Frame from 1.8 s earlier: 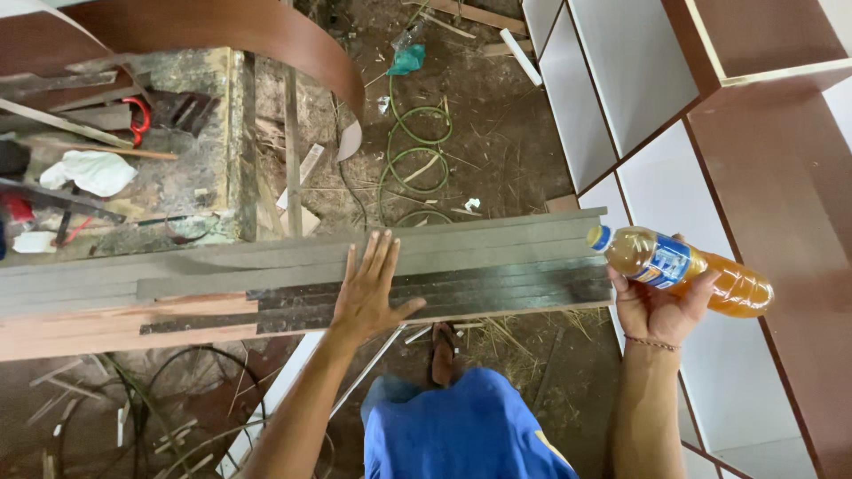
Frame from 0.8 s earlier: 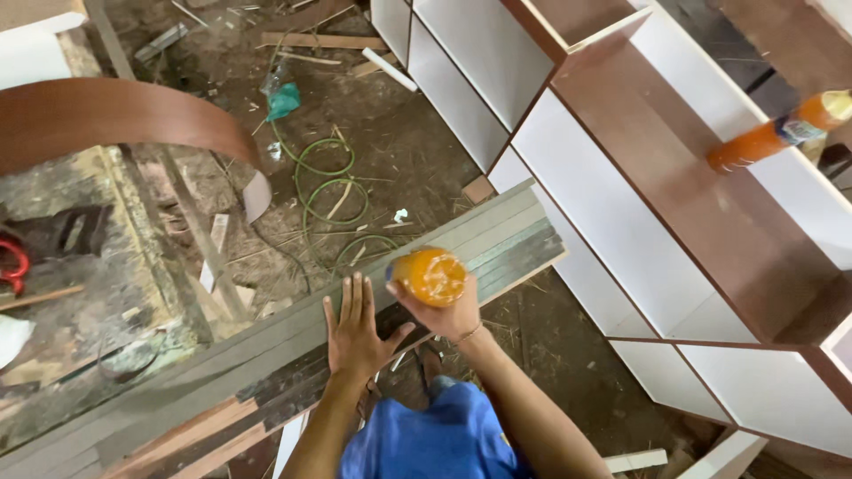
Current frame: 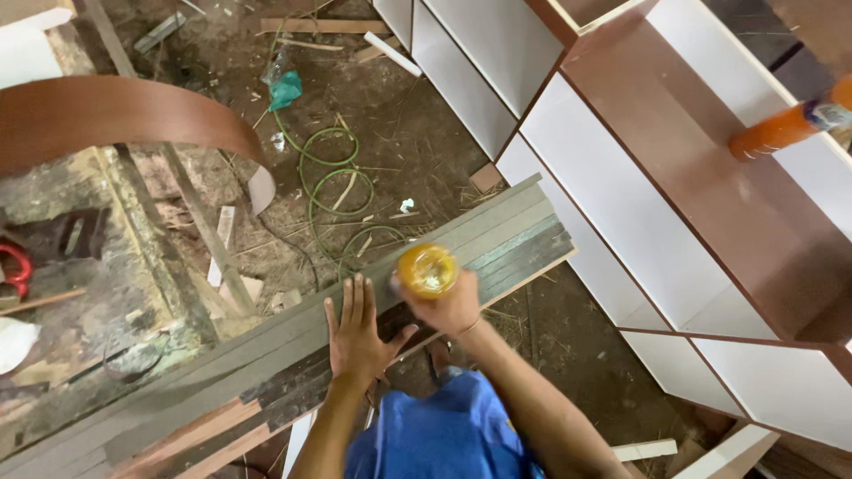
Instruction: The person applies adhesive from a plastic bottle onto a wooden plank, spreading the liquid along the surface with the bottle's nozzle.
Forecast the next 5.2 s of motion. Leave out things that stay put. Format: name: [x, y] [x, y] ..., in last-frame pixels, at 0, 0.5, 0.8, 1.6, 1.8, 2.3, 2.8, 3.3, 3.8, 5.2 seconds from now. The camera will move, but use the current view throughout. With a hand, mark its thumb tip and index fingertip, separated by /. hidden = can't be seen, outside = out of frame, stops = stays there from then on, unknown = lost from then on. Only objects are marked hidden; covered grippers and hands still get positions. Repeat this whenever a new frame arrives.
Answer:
plastic bottle of amber adhesive with blue cap: [425, 271] [444, 268] [479, 245] [543, 219] [411, 307] [440, 292] [566, 229] [595, 227] [471, 311] [599, 241]
left hand: [414, 330]/[368, 281] [417, 328]/[369, 281] [415, 330]/[369, 282] [411, 329]/[363, 282] [381, 315]/[362, 281] [376, 309]/[358, 277] [378, 312]/[358, 281] stops
right hand: [400, 283]/[416, 271] [426, 278]/[441, 268] [456, 254]/[476, 245] [512, 222]/[519, 210] [391, 314]/[407, 287] [427, 296]/[436, 275] [539, 236]/[563, 220] [566, 228]/[588, 227] [439, 313]/[451, 302] [567, 245]/[581, 255]

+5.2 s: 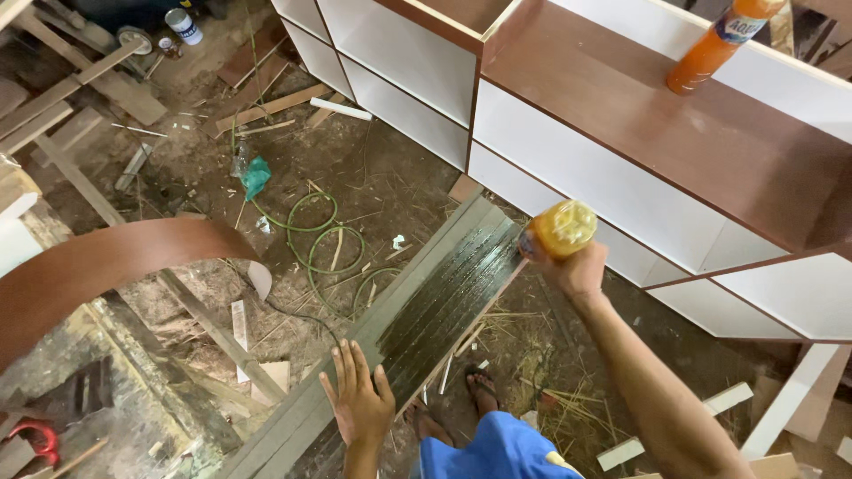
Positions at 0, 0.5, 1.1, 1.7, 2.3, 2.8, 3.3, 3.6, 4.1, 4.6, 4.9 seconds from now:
plastic bottle of amber adhesive with blue cap: [558, 232] [557, 225] [562, 189] [513, 202] [538, 154] [550, 162] [551, 202] [473, 350] [448, 375] [452, 285] [473, 230]
right hand: [528, 245]/[548, 249] [528, 241]/[543, 229] [532, 200]/[553, 193] [491, 213]/[510, 190] [507, 171]/[534, 161] [513, 173]/[541, 159] [518, 216]/[539, 201] [446, 349]/[463, 324] [469, 299]/[492, 276] [430, 307]/[453, 283] [449, 257]/[467, 242]

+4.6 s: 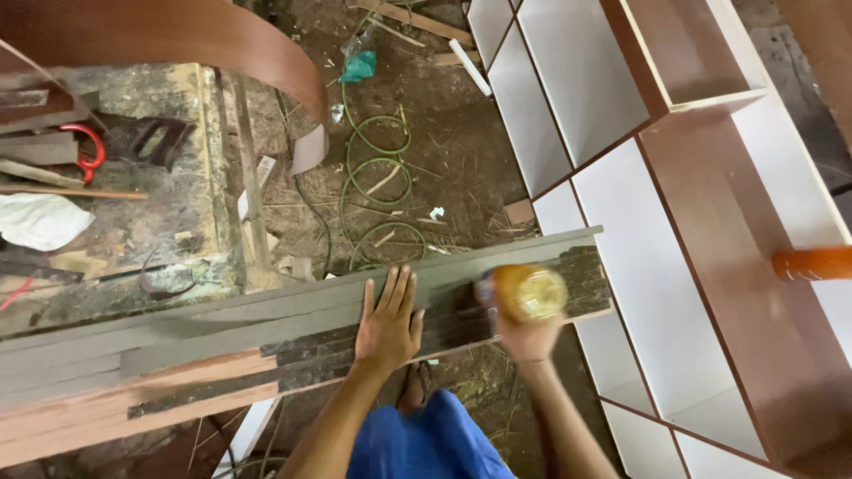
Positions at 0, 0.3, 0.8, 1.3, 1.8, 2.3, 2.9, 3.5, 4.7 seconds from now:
plastic bottle of amber adhesive with blue cap: [523, 291] [568, 259] [475, 273] [444, 273] [616, 222] [529, 270] [638, 234] [494, 347] hidden
left hand: [420, 312]/[415, 277] [422, 312]/[416, 276] [421, 313]/[415, 277] [422, 314]/[416, 276] [422, 314]/[414, 276] [421, 314]/[413, 277] [420, 316]/[413, 278] [419, 316]/[409, 278] [359, 296]/[360, 273]
right hand: [492, 295]/[525, 290] [530, 266]/[553, 265] [462, 277]/[478, 284] [434, 272]/[454, 268] [593, 214]/[618, 218] [515, 270]/[533, 256] [606, 227]/[629, 227] [483, 344]/[499, 310] unknown

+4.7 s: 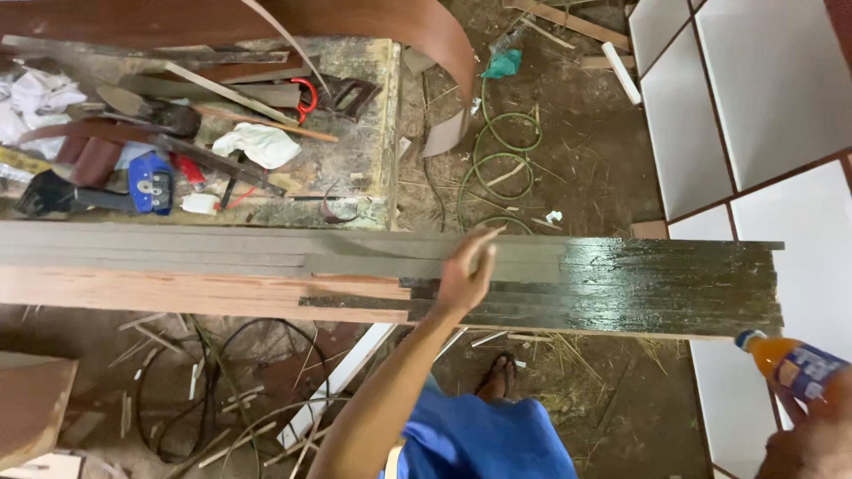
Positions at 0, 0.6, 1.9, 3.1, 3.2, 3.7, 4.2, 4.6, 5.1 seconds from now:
plastic bottle of amber adhesive with blue cap: hidden [675, 359] [435, 244] [447, 276] [460, 271] [437, 292] [552, 292] [669, 312] [606, 332]
left hand: [495, 250]/[498, 232] [422, 287]/[407, 239] [429, 293]/[412, 241] [409, 272]/[411, 238] stops

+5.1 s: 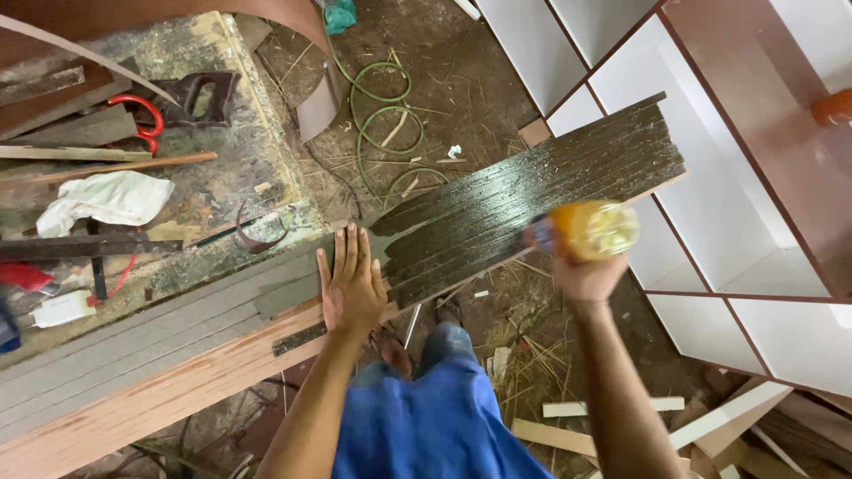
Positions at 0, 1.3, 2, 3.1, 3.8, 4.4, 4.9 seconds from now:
plastic bottle of amber adhesive with blue cap: [584, 232] [543, 189] [582, 187] [461, 197] [472, 177] [469, 177] [327, 214]
left hand: [374, 262]/[363, 229] [372, 259]/[359, 227] [373, 266]/[361, 233] [273, 317]/[251, 287] [271, 306]/[251, 290] [271, 306]/[241, 285] [267, 304]/[237, 284]
right hand: [544, 235]/[570, 230] [507, 204]/[534, 194] [547, 191]/[575, 182] [425, 214]/[459, 195] [439, 192]/[466, 180] [433, 189]/[457, 181] [301, 236]/[329, 221]

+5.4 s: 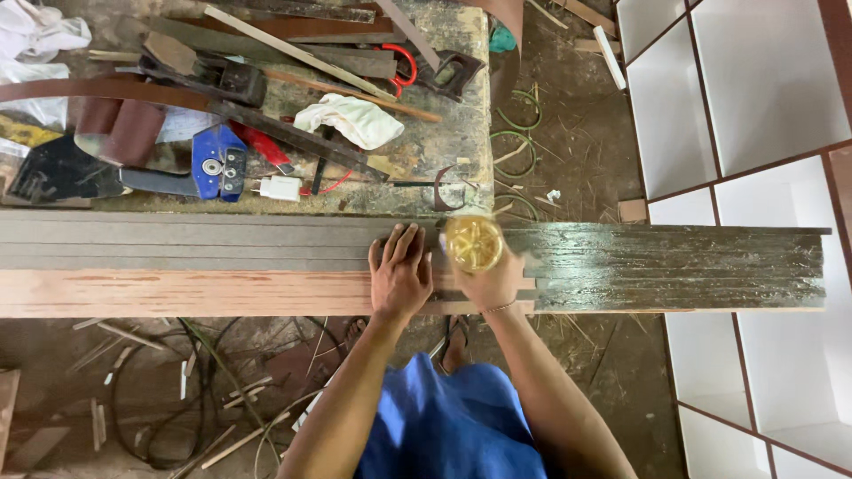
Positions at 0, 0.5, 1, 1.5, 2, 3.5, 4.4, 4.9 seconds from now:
plastic bottle of amber adhesive with blue cap: [471, 243] [533, 233] [589, 244] [505, 207] [491, 238] [653, 273] [681, 310] [630, 323]
left hand: [427, 255]/[422, 230] [430, 258]/[423, 229] [430, 259]/[422, 227] [428, 258]/[394, 213] [429, 258]/[407, 218] [407, 275]/[413, 227] [406, 269]/[414, 227] [401, 266]/[410, 226]
right hand: [463, 243]/[485, 240] [503, 239]/[537, 229] [551, 244]/[586, 236] [478, 213]/[505, 209] [465, 240]/[491, 240] [608, 261]/[640, 269] [636, 296]/[667, 304] [592, 307]/[628, 317]

